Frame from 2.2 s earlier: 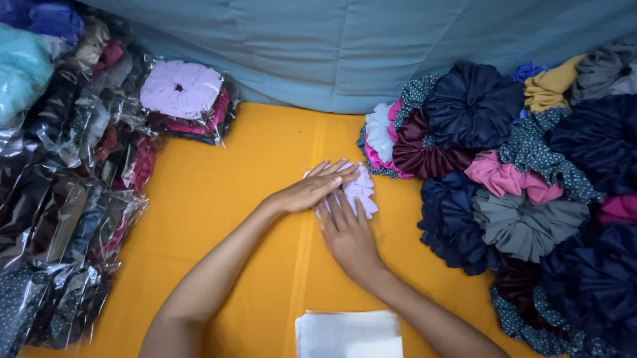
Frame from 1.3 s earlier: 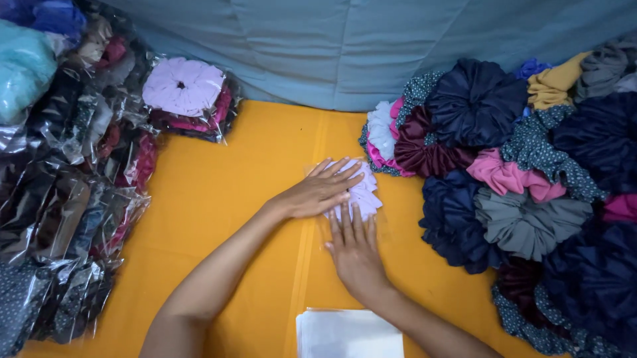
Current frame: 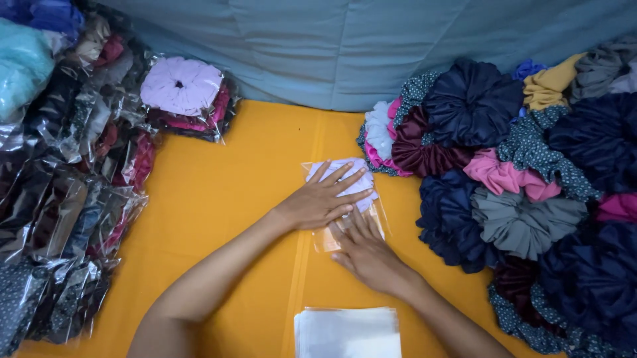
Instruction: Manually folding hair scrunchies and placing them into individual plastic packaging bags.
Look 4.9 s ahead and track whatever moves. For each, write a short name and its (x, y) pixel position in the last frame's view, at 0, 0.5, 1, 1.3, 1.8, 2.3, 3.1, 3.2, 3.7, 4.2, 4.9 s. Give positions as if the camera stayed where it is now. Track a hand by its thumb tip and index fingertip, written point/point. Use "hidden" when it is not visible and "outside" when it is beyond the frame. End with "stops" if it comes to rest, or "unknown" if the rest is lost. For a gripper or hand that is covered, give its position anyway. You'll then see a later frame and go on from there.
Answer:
lavender scrunchie in clear plastic bag: (345, 193) (344, 196) (344, 201) (343, 202) (342, 205) (343, 205) (344, 198) stops
left hand: (352, 210)/(369, 194) (352, 214)/(371, 196) (348, 223)/(368, 208) (346, 226)/(366, 210) (346, 227)/(366, 212) (345, 227)/(366, 212) (333, 236)/(326, 229) (324, 230)/(320, 228) (315, 226)/(314, 222) (312, 224)/(300, 212) (320, 235)/(322, 215)
right hand: (330, 255)/(329, 225) (387, 215)/(391, 197) (380, 227)/(377, 215) (387, 237)/(371, 230) (374, 240)/(372, 238) (377, 239)/(375, 239) (374, 225)/(374, 223) (375, 224)/(375, 220) (375, 220)/(375, 215) (381, 218)/(385, 212) (372, 224)/(367, 209)

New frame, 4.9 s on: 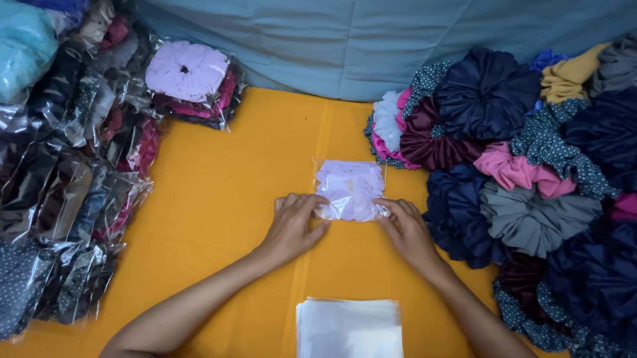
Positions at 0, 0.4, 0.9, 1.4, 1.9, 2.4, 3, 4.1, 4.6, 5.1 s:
lavender scrunchie in clear plastic bag: (349, 190) (349, 186) (350, 190) (352, 205) stops
left hand: (325, 227)/(327, 206) (316, 215)/(324, 194) (324, 186)/(318, 179) (317, 176)/(317, 177) (316, 178)/(314, 171) (353, 202)/(352, 172) (354, 205)/(349, 175) stops
right hand: (378, 217)/(373, 202) (379, 223)/(373, 197) (388, 187)/(385, 180) (384, 184)/(384, 185) (384, 188)/(390, 170) (381, 189)/(382, 173) (380, 187)/(377, 174) (356, 217)/(356, 188) stops

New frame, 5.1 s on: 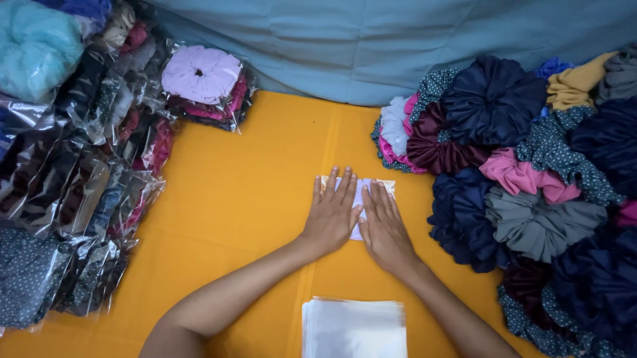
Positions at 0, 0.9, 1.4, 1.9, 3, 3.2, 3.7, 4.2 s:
lavender scrunchie in clear plastic bag: (357, 209) (357, 210) (356, 210) (357, 210) (356, 210) (357, 210) (357, 210) (327, 205)
left hand: (361, 207)/(355, 178) (351, 206)/(355, 179) (353, 212)/(348, 193) (350, 222)/(348, 196) (349, 221)/(348, 196) (344, 218)/(349, 195) (326, 186)/(324, 179) (299, 178)/(295, 167)
right hand: (362, 220)/(363, 188) (359, 222)/(361, 189) (359, 222)/(362, 190) (359, 222)/(362, 189) (360, 225)/(361, 190) (373, 230)/(366, 197) (374, 228)/(364, 199) (346, 226)/(337, 196)

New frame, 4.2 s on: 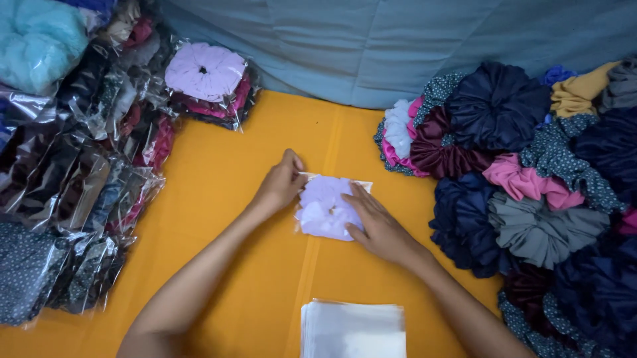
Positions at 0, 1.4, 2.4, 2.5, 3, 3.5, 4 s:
lavender scrunchie in clear plastic bag: (331, 207) (195, 143) (191, 134) stops
left hand: (303, 179)/(300, 168) (175, 122)/(184, 117) (193, 137)/(182, 118) stops
right hand: (350, 228)/(342, 198) (207, 173)/(207, 144) (203, 164)/(199, 135) (203, 163)/(199, 136) (201, 162)/(198, 134) (199, 163)/(197, 133) (198, 112)/(179, 100)

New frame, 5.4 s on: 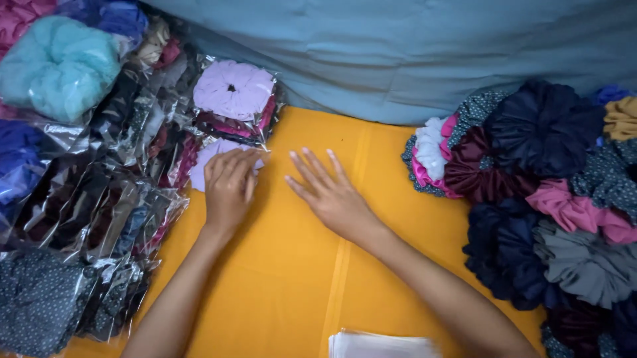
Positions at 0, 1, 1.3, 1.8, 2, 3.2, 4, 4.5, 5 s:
lavender scrunchie in clear plastic bag: (221, 166) (284, 183) stops
navy blue satin scrunchie: hidden outside (631, 119) outside outside (435, 223) (422, 214) (429, 213) (436, 219)
left hand: (251, 171)/(261, 156) (500, 187)/(527, 183) (571, 182)/(604, 172) (584, 173)/(602, 165) (575, 155)/(580, 152) (414, 212)/(392, 194) (403, 212)/(399, 198) (408, 218)/(401, 194) (392, 222)/(419, 212)
right hand: (311, 199)/(287, 180) outside (635, 187)/outside outside outside (487, 223)/(460, 217) (409, 259)/(417, 226) (436, 244)/(425, 240) (430, 252)/(425, 228)

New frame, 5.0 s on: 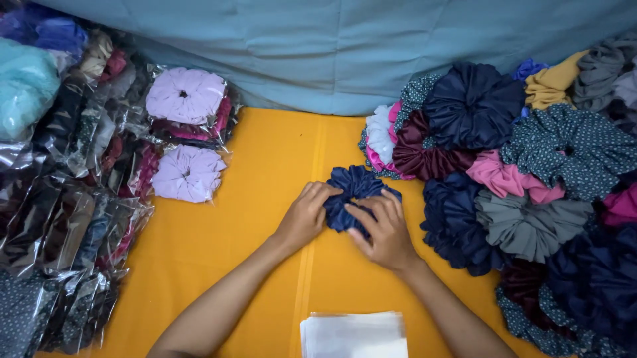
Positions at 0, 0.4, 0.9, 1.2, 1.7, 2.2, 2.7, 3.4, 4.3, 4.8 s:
left hand: (320, 206)/(342, 193) (326, 214)/(345, 203) (330, 220)/(347, 205) (342, 224)/(341, 211) (338, 212)/(336, 208) (335, 207)/(338, 201) (350, 221)/(344, 205) (356, 232)/(349, 210) (344, 222)/(345, 216) (346, 224)/(345, 216)
right hand: (352, 229)/(345, 206) (367, 220)/(354, 217) (358, 223)/(357, 222) (371, 216)/(359, 221) (358, 218)/(369, 222) (358, 223)/(357, 208) (365, 216)/(364, 214) (361, 223)/(366, 222) (343, 227)/(350, 213) (372, 220)/(367, 225)

